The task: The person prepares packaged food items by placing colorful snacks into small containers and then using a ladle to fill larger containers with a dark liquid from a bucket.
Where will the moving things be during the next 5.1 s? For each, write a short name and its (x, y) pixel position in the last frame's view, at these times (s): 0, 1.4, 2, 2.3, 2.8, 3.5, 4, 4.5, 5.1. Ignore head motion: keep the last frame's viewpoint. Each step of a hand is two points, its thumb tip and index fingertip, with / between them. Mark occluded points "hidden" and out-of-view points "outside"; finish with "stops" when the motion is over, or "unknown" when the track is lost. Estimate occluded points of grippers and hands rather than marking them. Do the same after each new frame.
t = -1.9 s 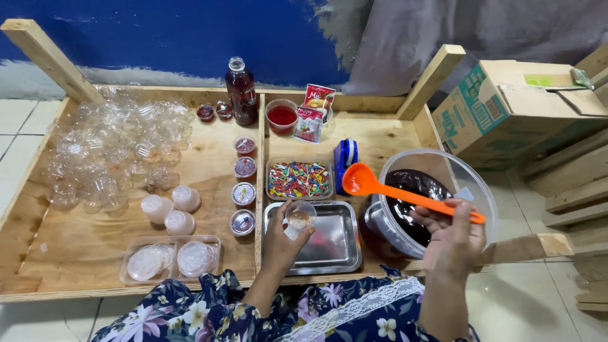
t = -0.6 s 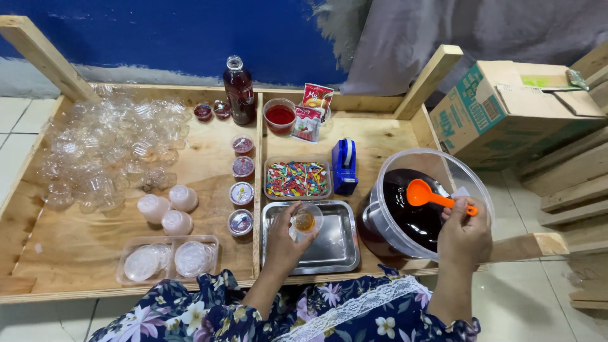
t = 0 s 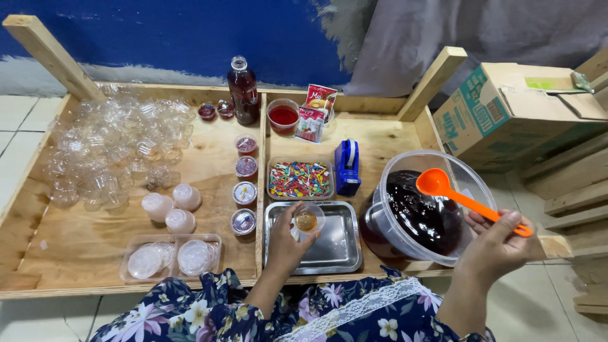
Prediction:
orange plastic ladle: (463, 199) (433, 184) (442, 200) (460, 200) (410, 193) (320, 206) (437, 183) (451, 201) (464, 201)
small clear plastic cup: (307, 220) (300, 215) (309, 222) (307, 221) (296, 217) (291, 214) (298, 216) (308, 223) (305, 222)
left hand: (317, 234)/(301, 202) (309, 228)/(292, 198) (318, 239)/(304, 203) (317, 236)/(301, 204) (308, 228)/(288, 202) (304, 224)/(282, 197) (310, 229)/(290, 199) (319, 237)/(303, 205) (317, 237)/(299, 205)
right hand: (516, 213)/(503, 213) (483, 207)/(473, 204) (472, 202)/(465, 203) (504, 209)/(496, 207) (475, 207)/(456, 207) (352, 222)/(343, 219) (492, 209)/(481, 206) (483, 207)/(478, 206) (508, 212)/(498, 213)

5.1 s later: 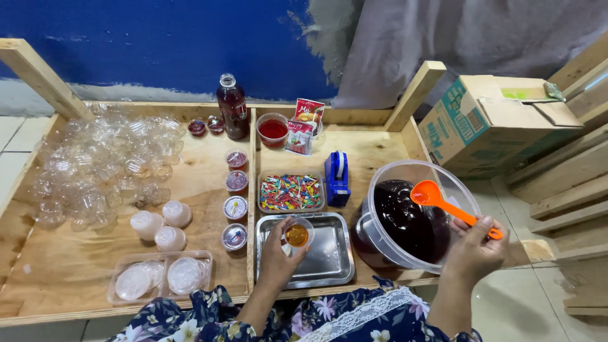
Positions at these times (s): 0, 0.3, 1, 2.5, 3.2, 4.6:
orange plastic ladle: (449, 208) (438, 202) (309, 217) (433, 212) (343, 210) (431, 208)
small clear plastic cup: (296, 235) (290, 231) (280, 225) (295, 231) (279, 226) (294, 230)
left hand: (308, 249)/(290, 217) (302, 243)/(281, 215) (293, 234)/(269, 211) (307, 245)/(287, 214) (291, 237)/(269, 213) (304, 244)/(286, 213)
right hand: (491, 217)/(482, 218) (498, 221)/(478, 222) (338, 239)/(331, 238) (469, 213)/(465, 214) (389, 216)/(380, 218) (460, 210)/(454, 212)

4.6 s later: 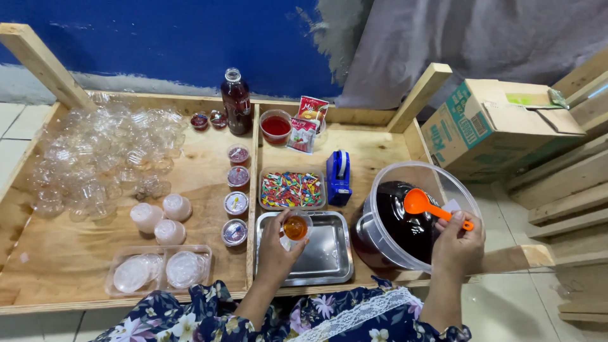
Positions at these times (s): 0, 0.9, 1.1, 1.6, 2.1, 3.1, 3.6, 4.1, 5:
orange plastic ladle: (433, 210) (409, 202) (357, 207) (305, 218) (436, 201) (433, 204) (320, 216) (337, 208) (428, 212)
small clear plastic cup: (295, 227) (283, 225) (280, 223) (276, 222) (290, 224) (283, 224) (276, 223) (277, 222) (295, 229)
left hand: (306, 241)/(289, 210) (296, 238)/(274, 211) (293, 235)/(271, 210) (290, 230)/(264, 207) (301, 236)/(280, 208) (296, 237)/(275, 211) (290, 231)/(265, 209) (290, 232)/(266, 208) (307, 242)/(286, 211)
right hand: (463, 212)/(457, 214) (469, 219)/(452, 221) (411, 213)/(399, 216) (333, 238)/(323, 237) (480, 219)/(472, 220) (494, 226)/(477, 226) (358, 231)/(347, 231) (379, 225)/(370, 222) (458, 213)/(451, 215)

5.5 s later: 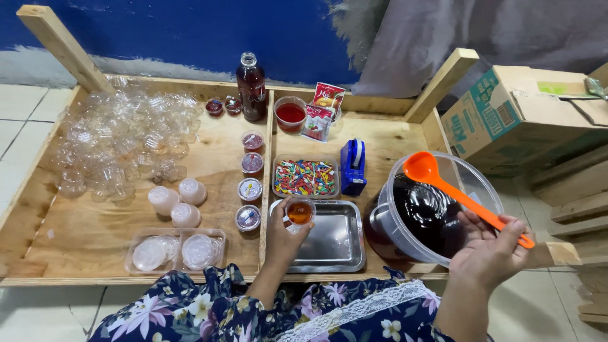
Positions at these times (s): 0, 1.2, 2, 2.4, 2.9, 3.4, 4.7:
orange plastic ladle: (458, 196) (443, 186) (457, 205) (464, 197) (366, 198) (314, 209) (458, 208)
left hand: (312, 225)/(290, 197) (309, 222)/(288, 196) (320, 231)/(303, 201) (314, 226)/(294, 198) (305, 220)/(282, 196) (304, 218)/(280, 195) (319, 231)/(303, 200)
right hand: (520, 221)/(501, 220) (490, 215)/(480, 213) (492, 210)/(486, 212) (521, 223)/(506, 223) (419, 210)/(407, 211) (339, 239)/(332, 233) (497, 214)/(489, 218)

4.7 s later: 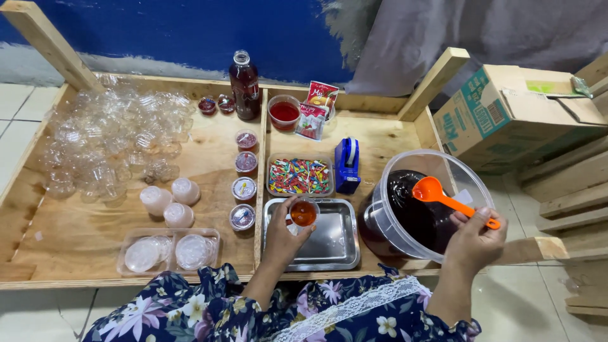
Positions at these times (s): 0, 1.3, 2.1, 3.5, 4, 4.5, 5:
orange plastic ladle: (450, 202) (303, 211) (330, 222) (336, 253) (336, 253) (343, 250) (341, 247)
small clear plastic cup: (303, 213) (287, 209) (287, 207) (296, 214) (301, 222) (300, 246) (301, 249)
left hand: (314, 228)/(297, 197) (298, 219)/(277, 195) (298, 219)/(273, 194) (307, 231)/(284, 199) (277, 216)/(283, 222) (276, 218)/(278, 227) (273, 222)/(279, 227)
right hand: (488, 208)/(480, 211) (323, 244)/(319, 236) (351, 231)/(352, 225) (303, 210)/(300, 202) (307, 217)/(303, 212) (301, 238)/(296, 235) (307, 240)/(302, 237)

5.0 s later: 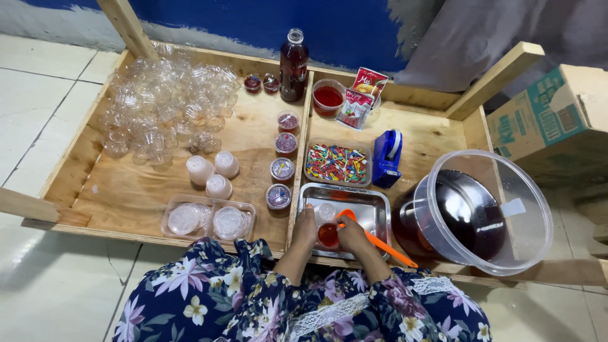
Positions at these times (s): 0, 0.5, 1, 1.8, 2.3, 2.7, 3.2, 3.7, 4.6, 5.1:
small clear plastic cup: (329, 235) (333, 216) (327, 211) stops
small clear round lid: (229, 222) (229, 222) (229, 222) (229, 222) (229, 222) (229, 222) (228, 215) (274, 196) (327, 209) (326, 209)
left hand: (310, 204)/(314, 209) (314, 200)/(321, 209) (314, 200)/(323, 214) (312, 204)/(313, 217) (232, 176)/(231, 181) (224, 200)/(219, 202) (217, 204)/(216, 204) (260, 197)/(260, 190) (323, 204)/(315, 199) (323, 212)/(318, 205)
right hand: (338, 227)/(333, 223) (345, 209)/(340, 205) (340, 204)/(334, 201) (349, 194)/(348, 193) (254, 201)/(255, 193) (229, 221)/(234, 207) (233, 216)/(235, 209) (291, 201)/(293, 190) (336, 202)/(339, 197) (332, 204)/(334, 201)

